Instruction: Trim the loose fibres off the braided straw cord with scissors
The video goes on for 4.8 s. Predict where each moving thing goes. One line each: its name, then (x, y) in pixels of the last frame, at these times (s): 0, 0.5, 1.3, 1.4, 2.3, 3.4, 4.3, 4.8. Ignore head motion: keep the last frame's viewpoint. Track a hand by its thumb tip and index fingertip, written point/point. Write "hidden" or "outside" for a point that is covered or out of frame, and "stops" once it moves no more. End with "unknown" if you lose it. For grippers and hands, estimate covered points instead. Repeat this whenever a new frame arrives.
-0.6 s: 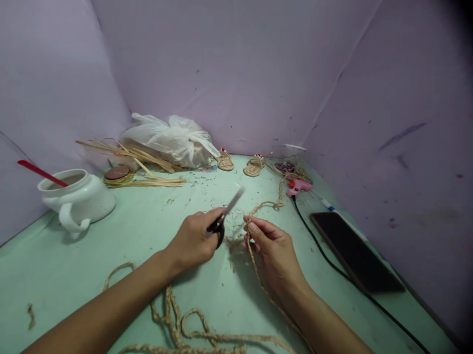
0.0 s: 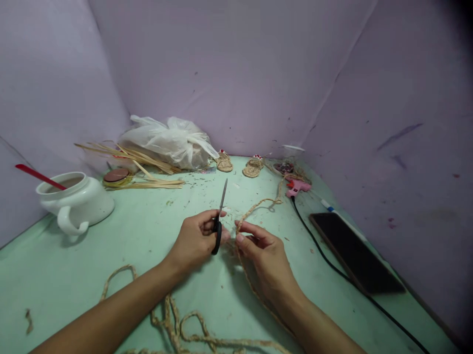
black-handled scissors: (220, 215) (225, 221) (217, 214) (215, 215) (213, 211) (225, 233) (215, 203) (212, 205)
braided straw cord: (241, 261) (228, 261) (225, 272) (231, 267) (244, 261) (241, 265) (230, 267) (233, 269)
left hand: (231, 235)/(228, 217) (236, 245)/(230, 225) (228, 233)/(224, 219) (226, 230)/(221, 216) (217, 225)/(217, 211) (212, 245)/(231, 225) (228, 228)/(226, 209) (226, 226)/(220, 206)
right hand: (235, 235)/(236, 224) (234, 235)/(233, 230) (222, 258)/(220, 258) (226, 245)/(222, 248) (245, 230)/(250, 231) (240, 234)/(242, 236) (224, 248)/(218, 248) (224, 251)/(224, 253)

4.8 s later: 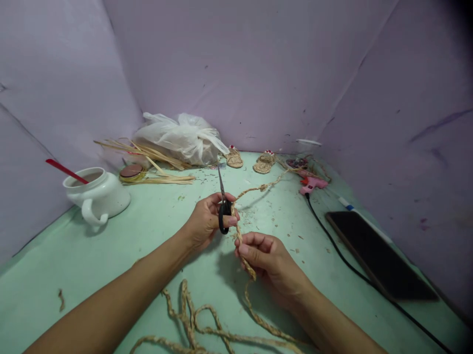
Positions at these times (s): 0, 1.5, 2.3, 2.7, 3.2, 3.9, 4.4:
black-handled scissors: (224, 200) (223, 199) (221, 199) (223, 200) (234, 222) (234, 224) (231, 212)
braided straw cord: (246, 265) (251, 258) (251, 259) (249, 259) (257, 256) (256, 258) (242, 261)
left hand: (238, 222)/(232, 201) (239, 218)/(231, 202) (238, 219)/(228, 199) (237, 219)/(231, 203) (217, 232)/(234, 213) (218, 233)/(239, 216) (242, 232)/(240, 215)
right hand: (237, 246)/(237, 248) (243, 237)/(243, 245) (244, 240)/(233, 244) (241, 239)/(239, 242) (256, 225)/(258, 220) (253, 227)/(255, 219) (241, 242)/(240, 221)

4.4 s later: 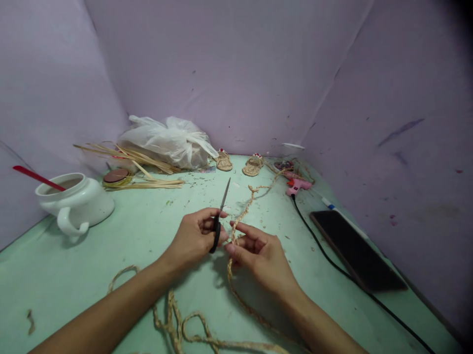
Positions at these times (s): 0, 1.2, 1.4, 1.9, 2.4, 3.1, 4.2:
black-handled scissors: (219, 215) (226, 225) (229, 228) (227, 226) (226, 230) (218, 214) (224, 231)
braided straw cord: (230, 265) (236, 262) (240, 261) (243, 264) stops
left hand: (230, 235)/(228, 218) (237, 245)/(232, 230) (225, 245)/(232, 229) (209, 239)/(226, 217) (206, 243)/(229, 221) (213, 233)/(225, 223) (205, 242)/(228, 225)
right hand: (228, 245)/(228, 224) (245, 226)/(249, 222) (243, 226)/(249, 224) (239, 235)/(242, 226) (237, 238)/(237, 229) (241, 231)/(240, 228) (239, 234)/(237, 230)

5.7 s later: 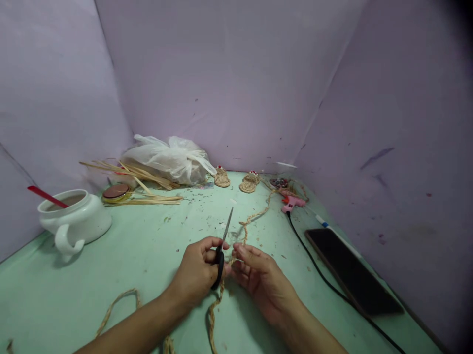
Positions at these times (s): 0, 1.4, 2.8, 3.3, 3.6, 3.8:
black-handled scissors: (221, 248) (225, 249) (221, 243) (222, 243) (222, 244) (217, 235)
braided straw cord: (228, 269) (244, 273) (244, 277) stops
left hand: (235, 268)/(228, 249) (209, 264)/(224, 239) (209, 259)/(225, 236) (206, 260)/(226, 238) (206, 260)/(230, 242) (208, 252)/(225, 244)
right hand: (238, 248)/(236, 248) (243, 245)/(242, 237) (238, 250)/(235, 237) (238, 254)/(233, 241) (238, 253)/(236, 235) (239, 251)/(237, 239)

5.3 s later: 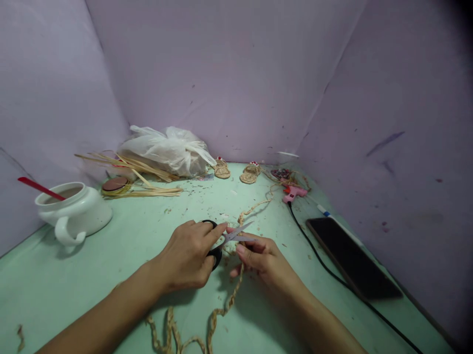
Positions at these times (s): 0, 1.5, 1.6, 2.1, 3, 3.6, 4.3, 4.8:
black-handled scissors: (226, 238) (223, 236) (223, 236) (220, 229) (200, 216) (178, 217) stops
braided straw cord: (241, 271) (238, 269) (238, 269) (236, 268) (242, 267) (242, 248) (245, 238) (242, 247)
left hand: (208, 254)/(227, 227) (205, 249)/(224, 225) (205, 248)/(225, 227) (210, 244)/(225, 235) (195, 235)/(198, 229) (258, 211)/(249, 214) unknown
right hand: (234, 247)/(227, 245) (236, 243)/(235, 237) (236, 243)/(233, 240) (235, 243)/(235, 239) (244, 230)/(242, 231) (237, 239)/(239, 244) (241, 233)/(236, 236) (234, 236)/(231, 235)

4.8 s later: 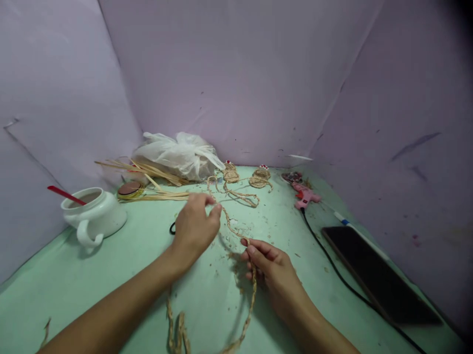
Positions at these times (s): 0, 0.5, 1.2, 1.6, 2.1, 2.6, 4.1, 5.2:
black-handled scissors: (177, 224) (177, 224) (177, 224) (177, 224) hidden hidden (235, 251) (225, 241)
braided straw cord: (251, 258) (239, 256) (235, 267) (235, 266) (247, 256) (255, 267) (256, 280) (256, 282)
left hand: (221, 203)/(215, 199) (237, 229)/(231, 238) (231, 224)/(229, 232) (234, 225)/(232, 233) (244, 217)/(239, 218) (214, 218)/(214, 211) (220, 269)/(230, 240) (211, 261)/(227, 250)
right hand: (243, 245)/(240, 243) (234, 253)/(235, 264) (233, 270)/(232, 268) (233, 266)/(228, 265) (243, 253)/(245, 253) (247, 251)/(250, 251) (247, 253)/(250, 245) (250, 244)/(248, 245)

